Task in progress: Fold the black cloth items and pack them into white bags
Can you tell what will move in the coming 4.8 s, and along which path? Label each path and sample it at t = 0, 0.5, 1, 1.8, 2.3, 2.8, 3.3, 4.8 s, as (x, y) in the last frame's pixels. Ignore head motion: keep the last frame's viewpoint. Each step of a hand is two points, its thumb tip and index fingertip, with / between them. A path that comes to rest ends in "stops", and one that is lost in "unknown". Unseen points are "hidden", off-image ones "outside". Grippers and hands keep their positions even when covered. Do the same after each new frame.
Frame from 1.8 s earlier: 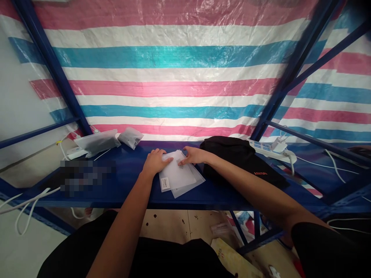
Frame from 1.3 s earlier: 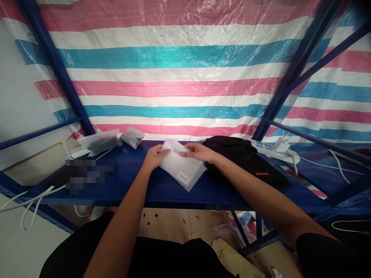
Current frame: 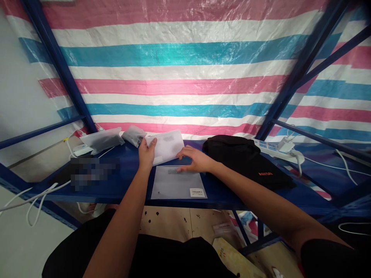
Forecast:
stack of white translucent bags: (166, 147) (174, 147) (177, 156) (177, 159) (177, 160) (152, 132) (180, 150) (175, 144)
white translucent bag with label: (179, 182) (178, 161) (182, 158) (181, 160) (182, 161) (189, 149) (186, 156) hidden
left hand: (157, 139)/(154, 137) (162, 141)/(165, 138) (170, 147)/(175, 144) (166, 142)/(166, 143) (172, 146)/(172, 149) (155, 141)/(159, 141) (185, 157)/(186, 150) (167, 143)/(167, 141)
right hand: (179, 170)/(178, 159) (181, 156)/(179, 151) (182, 151)/(184, 148) (182, 156)/(187, 154) (182, 157)/(185, 154) (190, 143)/(192, 144) (183, 146)/(185, 147) (186, 143)/(185, 148)

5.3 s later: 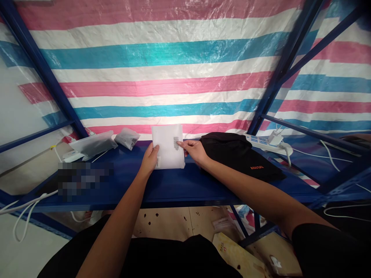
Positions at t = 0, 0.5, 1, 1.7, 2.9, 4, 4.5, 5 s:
stack of white translucent bags: (168, 147) (166, 148) (170, 157) (173, 164) stops
frosted zip bag: (128, 138) (128, 138) (128, 138) (125, 137) (168, 144) (162, 143) (168, 144) (168, 146)
black cloth with orange logo: hidden hidden hidden hidden hidden (167, 141) (171, 147) (173, 150)
left hand: (160, 145)/(161, 143) (157, 147)/(159, 148) (154, 149)/(154, 145) (146, 143)/(139, 134) (159, 145)/(160, 143) (163, 150)/(156, 139) (162, 152)/(164, 142) (159, 151)/(163, 144)
right hand: (178, 142)/(180, 148) (176, 146)/(178, 149) (176, 151)/(180, 153) (178, 149)/(187, 157) (177, 141)/(174, 140) (176, 148)/(172, 139) (174, 150)/(169, 146) (174, 151)/(170, 144)

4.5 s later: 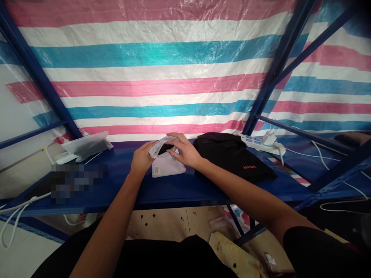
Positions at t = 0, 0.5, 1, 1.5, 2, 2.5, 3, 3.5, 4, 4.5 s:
frosted zip bag: (162, 145) (162, 146) (162, 146) (149, 136) (149, 144) (149, 145) (148, 138) (150, 136) (163, 160) (170, 161)
black cloth with orange logo: (166, 148) (168, 150) (184, 126) (188, 137) (176, 156) (179, 155) (179, 150) (180, 150) (193, 138) (186, 149)
left hand: (157, 152)/(160, 143) (154, 152)/(158, 144) (160, 150)/(157, 146) (141, 138)/(138, 137) (135, 137)/(136, 141) (136, 137)/(136, 138) (157, 149)/(156, 146) (161, 156)/(160, 148) (161, 152)/(154, 140) (164, 158)/(158, 151)
right hand: (168, 151)/(164, 146) (169, 152)/(164, 145) (191, 125)/(187, 126) (191, 128)/(185, 130) (174, 146)/(172, 148) (177, 143)/(175, 146) (179, 138)/(176, 143) (180, 139)/(177, 143) (193, 129)/(188, 136) (185, 139)/(183, 145)

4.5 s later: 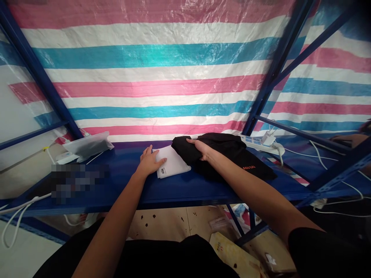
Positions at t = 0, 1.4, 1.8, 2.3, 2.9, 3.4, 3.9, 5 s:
stack of white translucent bags: (172, 164) (172, 164) (172, 164) (172, 164) (172, 164) (172, 164) (172, 164) (164, 143)
frosted zip bag: (171, 161) (171, 163) (171, 163) (171, 163) (171, 163) (171, 163) (171, 163) (164, 143)
black cloth with orange logo: (187, 149) (165, 141) (173, 132) (213, 143) (220, 158) (227, 154) (230, 158) (230, 155)
left hand: (165, 158)/(159, 151) (142, 136)/(147, 134) (157, 140)/(161, 132) (276, 228)/(248, 180) (176, 149)/(177, 149) (155, 149)/(154, 146) (156, 154)/(153, 148) (156, 142)/(153, 135)
right hand: (186, 139)/(183, 145) (190, 128)/(176, 145) (183, 132)/(180, 132) (214, 118)/(210, 124) (206, 143)/(208, 136) (241, 137)/(240, 139) (223, 134)/(224, 133) (171, 143)/(170, 139)

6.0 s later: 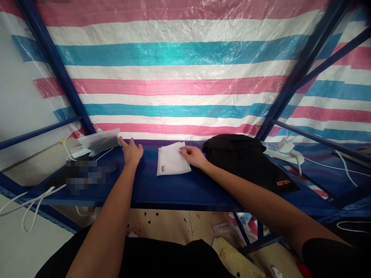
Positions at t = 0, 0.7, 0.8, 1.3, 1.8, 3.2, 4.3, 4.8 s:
stack of white translucent bags: (173, 159) (155, 162) stops
frosted zip bag: (173, 159) (155, 162) stops
frosted zip bag: (101, 141) (97, 143) (97, 144) (155, 120) (174, 144) (175, 151) (172, 149) (177, 146)
black cloth with orange logo: hidden hidden hidden (156, 121) (172, 146) (177, 152) (181, 146) (186, 148)
left hand: (141, 144)/(134, 138) (123, 140)/(119, 134) (121, 141)/(120, 139) (146, 115)/(148, 114) (169, 135)/(167, 131) (176, 148)/(177, 145) (166, 142)/(168, 141) (181, 152)/(186, 147)
right hand: (180, 151)/(180, 150) (176, 152)/(178, 154) (177, 152)/(178, 154) (176, 150)/(187, 129) (179, 146)/(178, 138) (183, 147)/(184, 147) (182, 149)/(180, 144) (187, 153)/(184, 145)

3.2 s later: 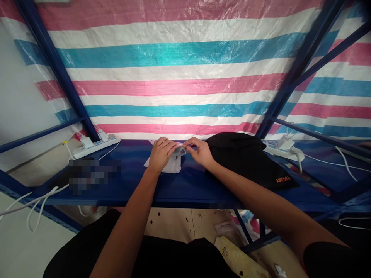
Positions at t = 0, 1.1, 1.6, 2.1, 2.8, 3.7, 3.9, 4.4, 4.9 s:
frosted zip bag: (176, 151) (173, 148) (178, 146) (186, 137) (140, 138) (137, 144) stops
black cloth with orange logo: (177, 151) (180, 146) (185, 148) (185, 137) (188, 138) (172, 152) (175, 153) (203, 152) (237, 159)
left hand: (176, 147)/(178, 145) (166, 142)/(168, 140) (181, 151)/(186, 147) (173, 144)/(174, 144) (128, 141)/(129, 142) (155, 138)/(152, 138) (160, 141)/(160, 136) (181, 129)/(185, 131) (207, 138)/(197, 130)
right hand: (183, 146)/(184, 147) (183, 148)/(180, 144) (187, 153)/(185, 145) (182, 148)/(181, 139) (196, 135)/(195, 136) (181, 150)/(181, 143) (185, 142)/(185, 141) (213, 115)/(213, 115) (250, 95)/(248, 99)

